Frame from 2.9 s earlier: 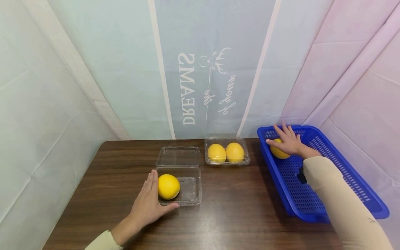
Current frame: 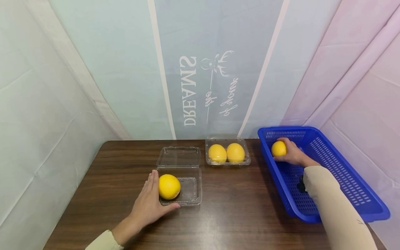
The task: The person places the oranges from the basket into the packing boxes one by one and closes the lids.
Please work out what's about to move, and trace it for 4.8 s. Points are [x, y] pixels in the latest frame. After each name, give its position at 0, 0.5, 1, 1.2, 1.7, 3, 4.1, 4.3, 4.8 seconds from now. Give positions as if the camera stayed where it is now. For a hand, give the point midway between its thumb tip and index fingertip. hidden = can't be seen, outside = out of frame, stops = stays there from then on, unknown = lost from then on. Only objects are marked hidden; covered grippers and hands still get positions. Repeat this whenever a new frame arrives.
yellow orange: [279, 149] [279, 150] [279, 152] [279, 151] [284, 155] [287, 153] [268, 157] [262, 157] [247, 161]
right hand: [281, 150] [280, 151] [280, 153] [280, 152] [283, 155] [285, 153] [265, 157] [259, 158] [243, 162]

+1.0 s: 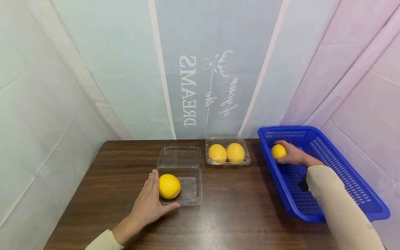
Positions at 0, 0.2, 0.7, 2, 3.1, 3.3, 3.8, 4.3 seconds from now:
yellow orange: [279, 152] [279, 151] [284, 155] [287, 153] [268, 156] [262, 156] [248, 160] [236, 168]
right hand: [280, 153] [280, 152] [283, 155] [285, 153] [265, 157] [259, 158] [243, 161] [232, 171]

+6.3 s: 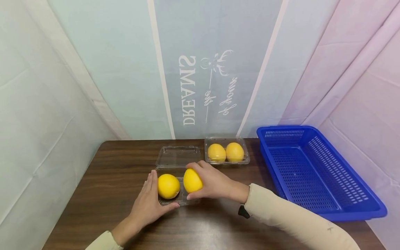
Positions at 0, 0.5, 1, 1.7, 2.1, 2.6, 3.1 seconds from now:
yellow orange: [194, 181] [187, 183] [187, 183] [186, 186] stops
right hand: [189, 184] [181, 186] [181, 185] [180, 189] [181, 189] [182, 188] [184, 183]

